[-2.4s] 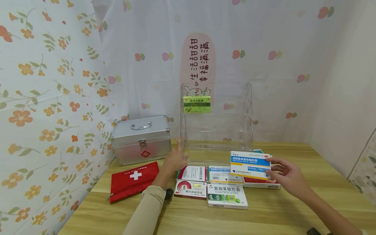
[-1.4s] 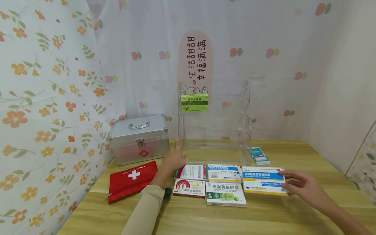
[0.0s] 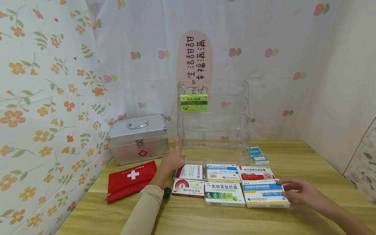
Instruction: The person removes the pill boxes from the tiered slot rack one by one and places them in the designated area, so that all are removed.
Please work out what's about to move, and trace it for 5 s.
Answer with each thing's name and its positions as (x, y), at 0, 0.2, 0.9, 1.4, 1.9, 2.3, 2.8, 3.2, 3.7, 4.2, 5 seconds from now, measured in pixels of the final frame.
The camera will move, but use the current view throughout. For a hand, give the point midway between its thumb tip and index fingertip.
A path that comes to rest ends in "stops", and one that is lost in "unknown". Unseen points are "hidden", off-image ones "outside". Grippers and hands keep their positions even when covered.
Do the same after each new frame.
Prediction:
right hand: (282, 190) (281, 190) (280, 192) (281, 188) (276, 178) (269, 169) (260, 161) (254, 154) (244, 143) (237, 129) (229, 112)

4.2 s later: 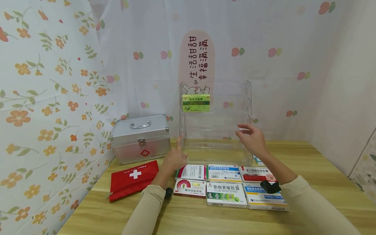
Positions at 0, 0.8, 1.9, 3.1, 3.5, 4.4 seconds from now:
lime green pill box: (196, 103) (196, 103) (196, 103) (196, 103) (198, 103) (207, 96)
right hand: (239, 129) (231, 112) (213, 99) (208, 102) (208, 104) (219, 95)

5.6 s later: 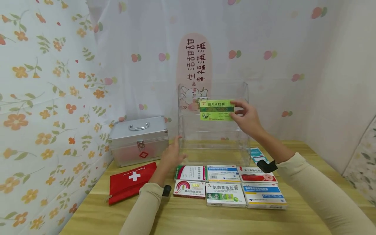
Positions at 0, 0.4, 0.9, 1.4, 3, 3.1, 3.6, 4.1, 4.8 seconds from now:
lime green pill box: (217, 110) (221, 120) (226, 134) (232, 152) (283, 164) (286, 164) (293, 170) (291, 173) hidden
right hand: (232, 108) (236, 117) (240, 129) (248, 144) (300, 161) (304, 162) (309, 169) (309, 169) unknown

